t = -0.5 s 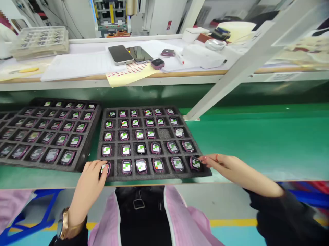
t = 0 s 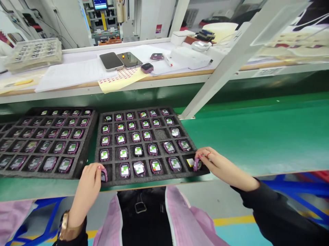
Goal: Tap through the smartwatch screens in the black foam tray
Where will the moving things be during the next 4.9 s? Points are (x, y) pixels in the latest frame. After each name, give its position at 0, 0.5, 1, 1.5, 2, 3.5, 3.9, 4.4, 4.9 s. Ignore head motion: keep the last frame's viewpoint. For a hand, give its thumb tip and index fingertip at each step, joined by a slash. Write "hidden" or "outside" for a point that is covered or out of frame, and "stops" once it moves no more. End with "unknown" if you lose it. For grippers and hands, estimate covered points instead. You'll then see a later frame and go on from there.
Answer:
purple smartwatch: (197, 165) (199, 163) (197, 163) (151, 160) (132, 161) (144, 169) (149, 166) (150, 167) (153, 157)
purple smartwatch: (104, 176) (103, 175) (105, 172) (104, 173) (104, 173) (104, 173) (106, 174) (106, 175) (111, 162)
left hand: (100, 167)/(104, 170) (102, 168)/(105, 169) (103, 163)/(107, 162) (151, 172)/(149, 150) (136, 167)/(130, 150) (130, 181)/(124, 157) (111, 175)/(106, 163) (106, 183)/(111, 166) (116, 168)/(111, 155)
right hand: (198, 154)/(197, 161) (198, 155)/(193, 159) (196, 153)/(190, 157) (151, 150)/(149, 149) (137, 158)/(135, 163) (140, 180)/(136, 158) (144, 173)/(142, 157) (146, 175)/(143, 156) (148, 163)/(149, 143)

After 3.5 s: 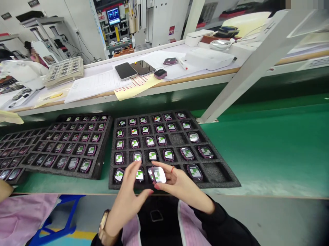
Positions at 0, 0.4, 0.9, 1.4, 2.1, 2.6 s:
purple smartwatch: (159, 175) (165, 172) (166, 174) (169, 162) (167, 163) (170, 166)
purple smartwatch: (119, 176) (121, 176) (121, 177) (126, 165) (153, 163) (155, 167)
left hand: (145, 186)/(139, 161) (126, 178)/(121, 166) (122, 185)/(126, 169) (131, 172)/(126, 159) (148, 159)/(150, 155) (151, 166)/(153, 160)
right hand: (155, 186)/(150, 163) (160, 179)/(157, 162) (162, 182)/(158, 162) (164, 169)/(164, 148) (168, 159)/(161, 155) (166, 162)/(162, 159)

